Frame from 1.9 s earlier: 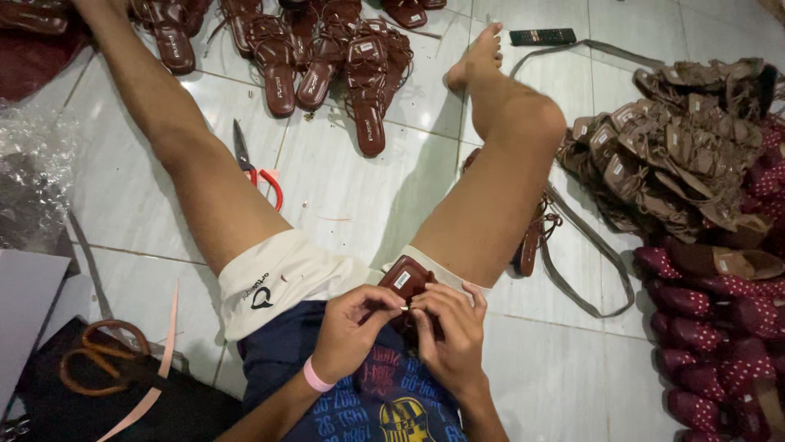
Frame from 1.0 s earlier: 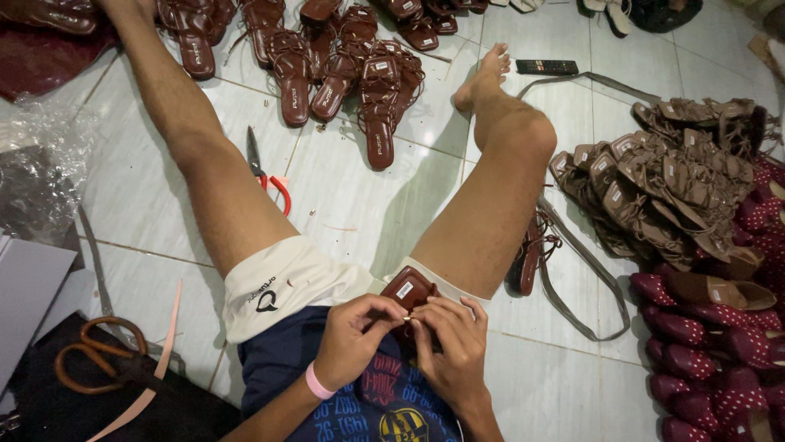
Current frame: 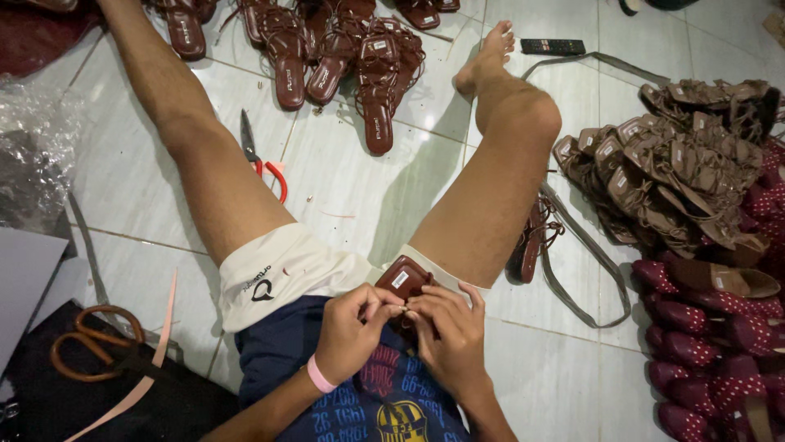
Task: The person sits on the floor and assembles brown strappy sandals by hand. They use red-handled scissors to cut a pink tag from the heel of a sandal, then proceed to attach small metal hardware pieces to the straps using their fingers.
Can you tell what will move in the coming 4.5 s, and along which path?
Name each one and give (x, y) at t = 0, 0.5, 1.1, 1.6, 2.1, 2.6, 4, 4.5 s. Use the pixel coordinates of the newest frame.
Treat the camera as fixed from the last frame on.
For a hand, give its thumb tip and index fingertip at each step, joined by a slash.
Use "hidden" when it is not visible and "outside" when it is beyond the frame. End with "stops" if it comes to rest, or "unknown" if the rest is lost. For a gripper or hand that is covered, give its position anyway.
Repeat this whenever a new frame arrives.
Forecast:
left hand: (392, 305)/(368, 317) (398, 306)/(371, 314) (402, 308)/(378, 315) (394, 305)/(401, 297) (392, 308)/(399, 300) (396, 309)/(399, 301) (389, 321)/(399, 307) (393, 320)/(403, 308)

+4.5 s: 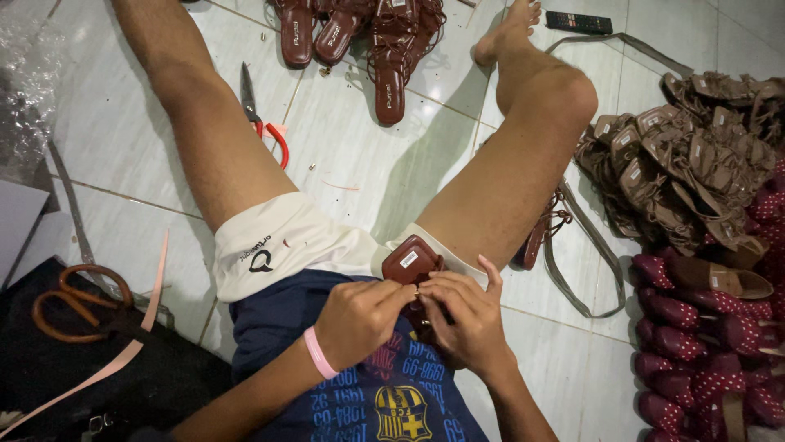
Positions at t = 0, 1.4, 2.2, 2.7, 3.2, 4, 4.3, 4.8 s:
brown strappy sandal: (420, 297) (417, 288) (436, 311) (427, 273) (409, 285) (404, 274) (410, 273) (422, 300)
left hand: (399, 301)/(410, 290) (408, 297)/(406, 292) (431, 284)/(436, 270) (433, 253)/(426, 248) (308, 208)/(309, 209) (311, 188)/(309, 189) (311, 193)/(316, 187) (350, 206)/(351, 199)
right hand: (424, 296)/(425, 292) (425, 293)/(425, 291) (435, 295)/(443, 272) (430, 295)/(436, 277) (416, 289)/(426, 271) (414, 267)/(420, 259) (415, 266)/(419, 258) (418, 294)/(425, 287)

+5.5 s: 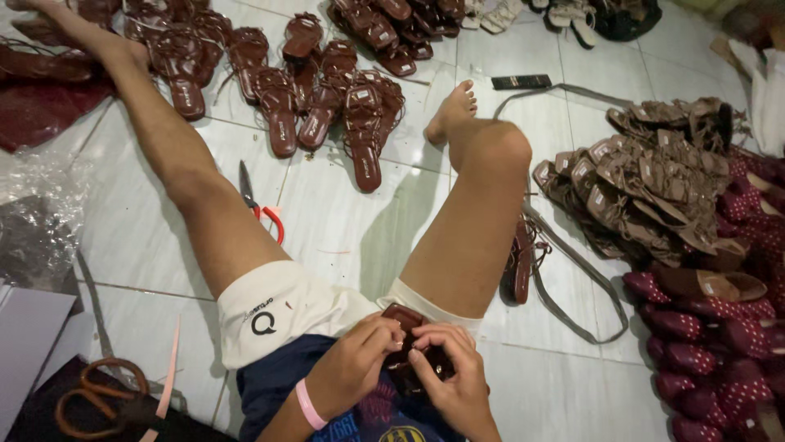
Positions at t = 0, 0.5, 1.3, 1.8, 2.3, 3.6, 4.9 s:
left hand: (387, 348)/(393, 340) (388, 359)/(392, 355) (369, 406)/(368, 404) (383, 353)/(382, 350) (394, 353)/(391, 351) (399, 350)/(401, 344) (409, 376)/(397, 340)
right hand: (412, 354)/(421, 347) (414, 356)/(421, 348) (414, 353)/(421, 346) (412, 358)/(417, 350) (407, 363)/(413, 353) (405, 357)/(410, 349) (466, 348)/(467, 334)

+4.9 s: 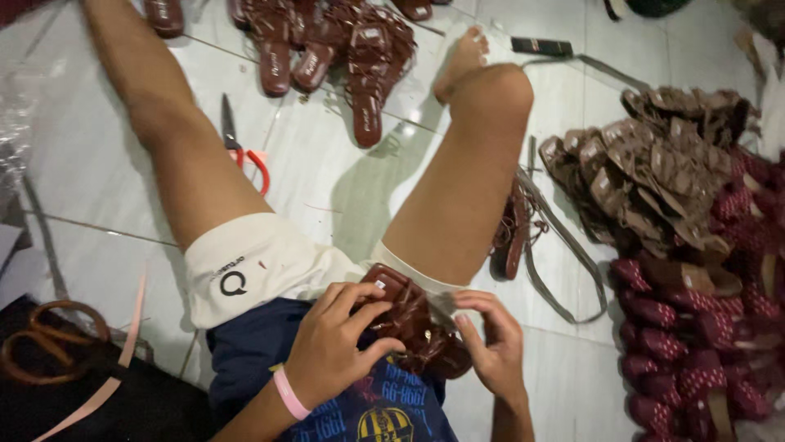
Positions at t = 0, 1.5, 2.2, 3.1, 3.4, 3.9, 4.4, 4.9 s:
brown strappy sandal: (413, 324) (411, 322) (408, 308) (399, 310) (392, 324) (391, 325) (380, 323) (380, 320)
left hand: (399, 345)/(387, 309) (383, 320)/(380, 309) (397, 379)/(403, 372) (389, 382)/(398, 366) (363, 293)/(358, 290) (363, 286)/(363, 284) (362, 297)/(357, 294) (359, 301)/(354, 299)
right hand: (456, 321)/(458, 306) (427, 374)/(423, 359) (417, 364)/(417, 352) (413, 376)/(421, 358) (440, 319)/(442, 311) (378, 300)/(382, 284) (377, 309)/(376, 298) (369, 313)/(373, 302)

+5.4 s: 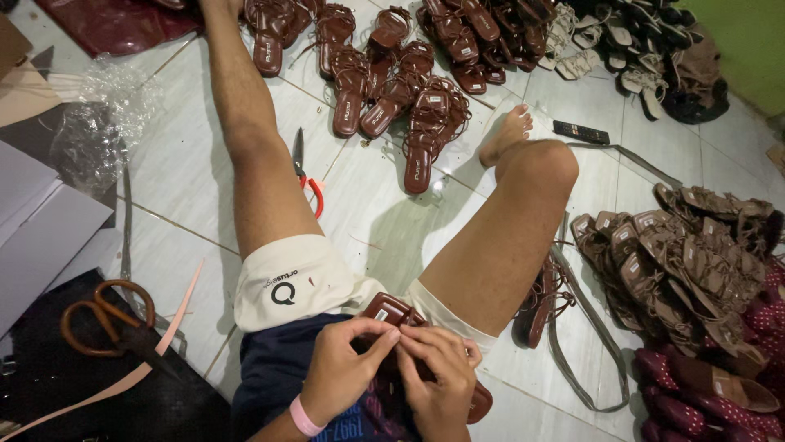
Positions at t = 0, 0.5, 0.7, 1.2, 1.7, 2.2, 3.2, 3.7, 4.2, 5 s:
left hand: (394, 334)/(392, 331) (397, 340)/(391, 333) (398, 340)/(391, 333) (394, 341)/(394, 327) (396, 343)/(397, 334) (397, 341)/(394, 336) (394, 335)/(388, 334) (375, 410)/(382, 401) (375, 405)/(375, 399) (370, 418)/(372, 409)

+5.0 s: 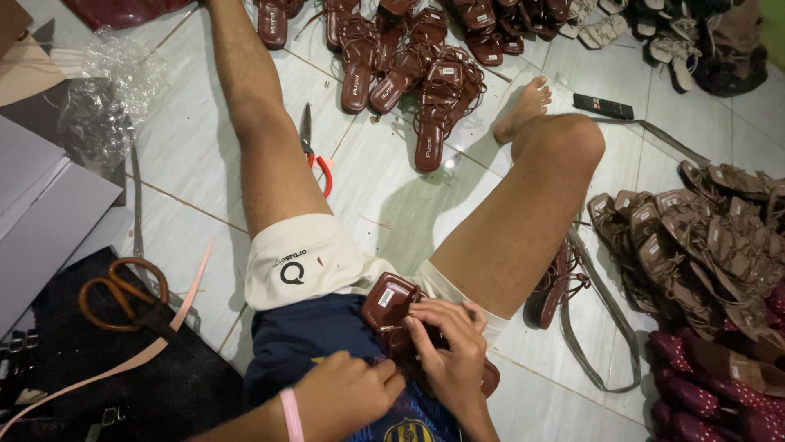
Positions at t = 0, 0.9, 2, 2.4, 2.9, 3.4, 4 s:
left hand: (383, 396)/(385, 388) (398, 308)/(402, 300) (399, 314)/(401, 309) stops

